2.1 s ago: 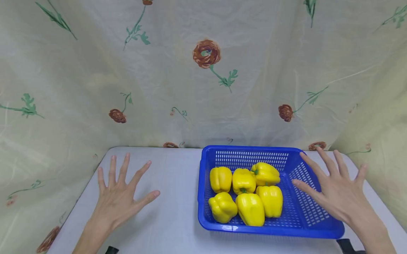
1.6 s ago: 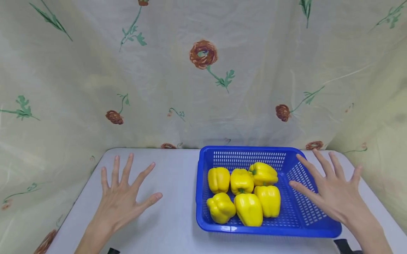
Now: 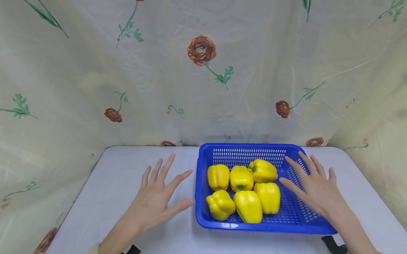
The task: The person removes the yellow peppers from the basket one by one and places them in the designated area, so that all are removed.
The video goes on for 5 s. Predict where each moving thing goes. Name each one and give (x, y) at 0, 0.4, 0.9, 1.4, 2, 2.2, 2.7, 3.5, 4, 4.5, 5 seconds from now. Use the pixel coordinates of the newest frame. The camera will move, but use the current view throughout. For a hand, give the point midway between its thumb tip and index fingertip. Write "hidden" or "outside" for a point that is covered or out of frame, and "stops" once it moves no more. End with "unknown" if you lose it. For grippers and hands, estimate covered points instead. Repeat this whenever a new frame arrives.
yellow bell pepper: (221, 205) (221, 205) (221, 205) (221, 205) (221, 205) (221, 205) (223, 206) (221, 201) (221, 194) (216, 186) (209, 181)
left hand: (197, 181) (210, 185) (228, 194) (231, 197) (226, 197) (226, 195) (229, 200) (231, 200) (232, 194) (226, 184) (218, 179)

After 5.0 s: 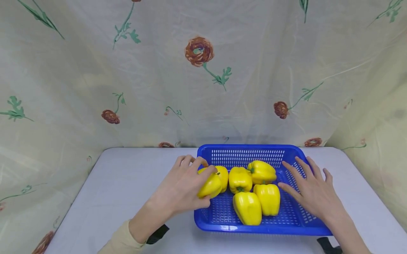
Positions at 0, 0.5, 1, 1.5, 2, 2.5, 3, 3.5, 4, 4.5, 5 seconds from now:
yellow bell pepper: (207, 183) (200, 177) (188, 172) (181, 168) (182, 168) (184, 170) stops
left hand: (217, 180) (212, 174) (198, 166) (190, 161) (191, 161) (193, 162) (194, 163) (194, 162) (195, 161) (194, 159) (216, 168)

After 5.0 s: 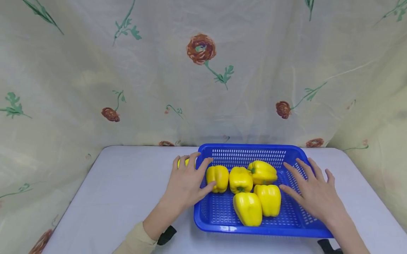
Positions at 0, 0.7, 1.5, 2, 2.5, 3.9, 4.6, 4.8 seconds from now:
yellow bell pepper: (218, 179) (218, 179) (218, 179) (218, 179) (218, 179) (219, 173) (210, 165) (202, 162)
left hand: (216, 167) (230, 176) (230, 176) (229, 175) (227, 174) (226, 169) (216, 163) (209, 161)

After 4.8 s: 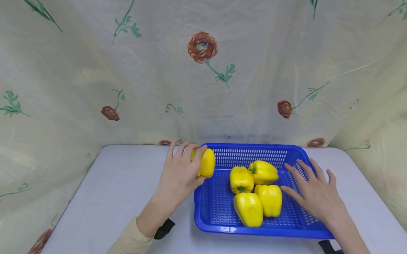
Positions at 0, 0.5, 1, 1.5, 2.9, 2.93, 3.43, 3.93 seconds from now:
yellow bell pepper: (203, 162) (184, 160) (164, 160) (162, 168) (165, 172) stops
left hand: (209, 161) (193, 158) (175, 159) (172, 164) (174, 168) stops

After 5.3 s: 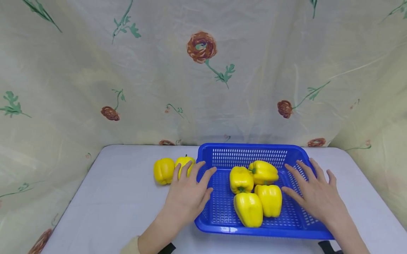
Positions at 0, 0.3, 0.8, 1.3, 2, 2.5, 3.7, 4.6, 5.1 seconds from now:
large yellow bell pepper: (248, 210) (248, 210) (248, 210) (248, 210) (245, 203) (243, 203) (239, 199) (212, 176) (177, 165)
left hand: (217, 175) (231, 186) (250, 199) (256, 203) (252, 201) (252, 201) (248, 197) (220, 176) (187, 164)

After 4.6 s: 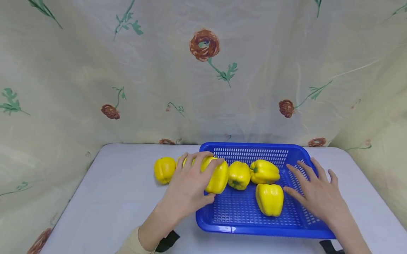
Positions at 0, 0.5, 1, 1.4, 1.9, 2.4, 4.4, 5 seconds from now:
large yellow bell pepper: (214, 175) (178, 165) (154, 164) (142, 165) (138, 168) (141, 171) (143, 173) hidden
left hand: (222, 175) (188, 163) (165, 162) (153, 163) (149, 166) (152, 167) (156, 169) (173, 164)

